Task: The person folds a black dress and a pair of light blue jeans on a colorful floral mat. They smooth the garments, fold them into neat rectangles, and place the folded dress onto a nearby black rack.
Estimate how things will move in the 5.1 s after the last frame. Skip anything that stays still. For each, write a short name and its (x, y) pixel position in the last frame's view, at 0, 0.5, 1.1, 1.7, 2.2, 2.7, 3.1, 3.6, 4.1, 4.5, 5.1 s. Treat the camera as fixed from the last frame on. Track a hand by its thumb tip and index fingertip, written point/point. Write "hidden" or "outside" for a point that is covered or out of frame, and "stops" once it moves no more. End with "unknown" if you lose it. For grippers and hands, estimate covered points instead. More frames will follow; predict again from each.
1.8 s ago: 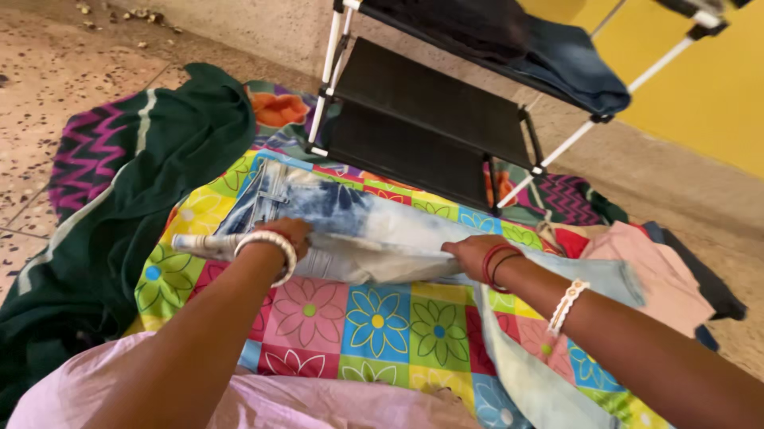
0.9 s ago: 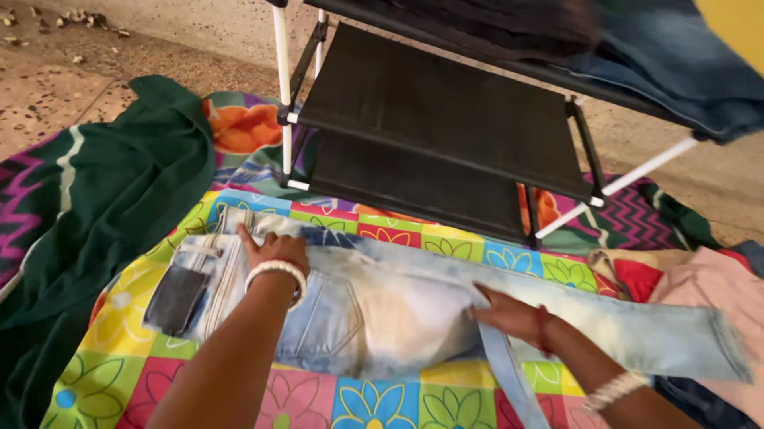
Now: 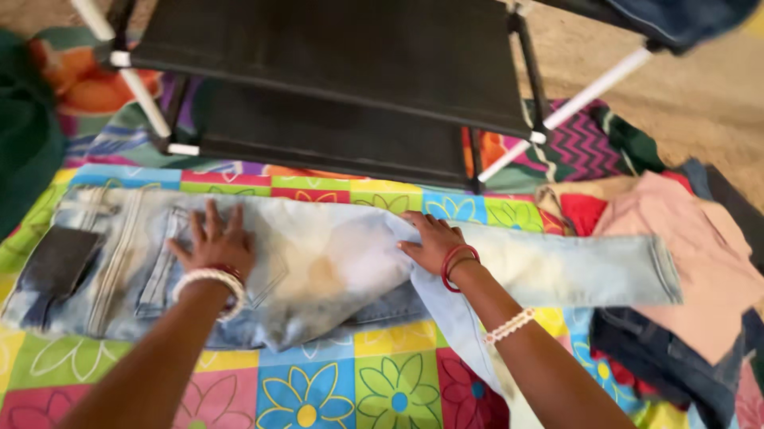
light blue faded jeans: (358, 260) (330, 264) (334, 271) (348, 270) (328, 258) (347, 268) (336, 259) (335, 262) (363, 269) (367, 284) (360, 296)
left hand: (248, 238)/(239, 203) (387, 305)/(382, 256) (366, 338)/(372, 308) (406, 302)/(415, 279) (435, 312)/(449, 268) (466, 315)/(463, 294) (455, 331)/(465, 301) (430, 348)/(436, 313) (345, 359)/(350, 320) (238, 366)/(268, 320) (119, 352)/(151, 307)
right hand: (403, 249)/(408, 221) (443, 352)/(464, 287) (549, 349)/(540, 335) (613, 330)/(623, 289) (582, 301)/(610, 298) (646, 282)/(649, 284) (611, 273)/(639, 274) (523, 273)/(527, 275) (467, 287)/(460, 288) (428, 300)/(425, 300) (388, 312)/(376, 318)

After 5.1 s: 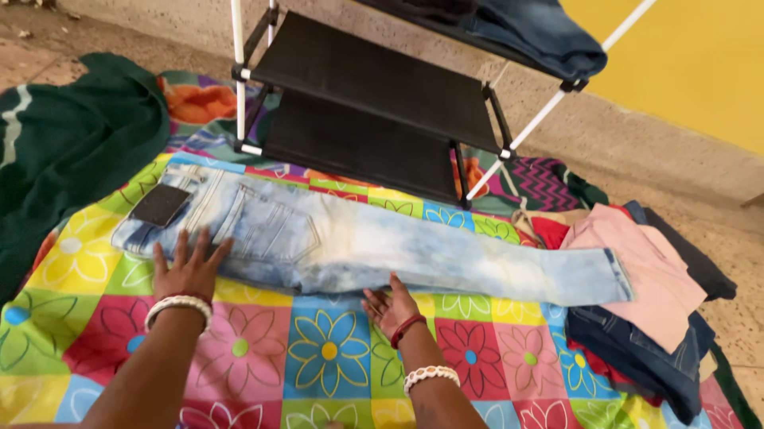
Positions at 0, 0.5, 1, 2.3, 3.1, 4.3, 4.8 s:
light blue faded jeans: (380, 244) (359, 256) (342, 271) (306, 250) stops
left hand: (204, 264)/(230, 239) (161, 282)/(199, 252) (161, 283)/(172, 258) (213, 242)/(212, 215) (209, 244)/(217, 220) (203, 225)/(195, 203) (225, 247)/(222, 222)
right hand: (395, 277)/(384, 287) (387, 289)/(392, 301) (357, 302)/(357, 324) (260, 258)/(277, 228) (326, 261)/(342, 240) (267, 270)/(276, 240) (269, 271)/(277, 241)

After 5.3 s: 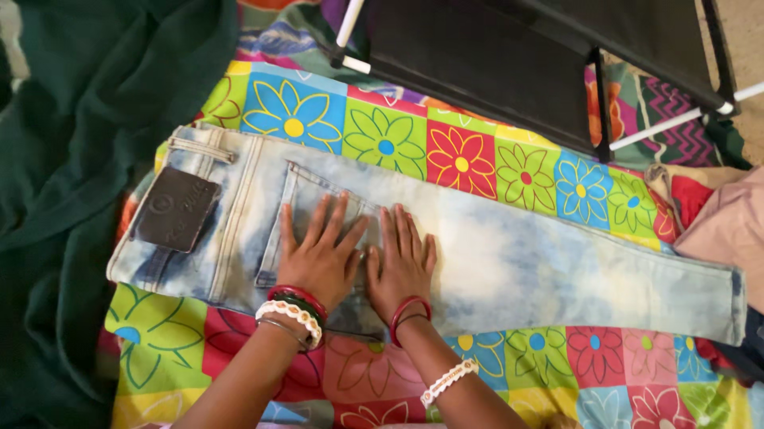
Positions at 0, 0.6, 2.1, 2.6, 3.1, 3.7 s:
left hand: (358, 250)/(364, 214) (349, 246)/(352, 204) (362, 241)/(362, 197) stops
right hand: (373, 251)/(387, 209) (376, 253)/(388, 211) (506, 247)/(524, 221) (399, 265)/(420, 227) (447, 265)/(470, 236) (472, 275)/(480, 239)

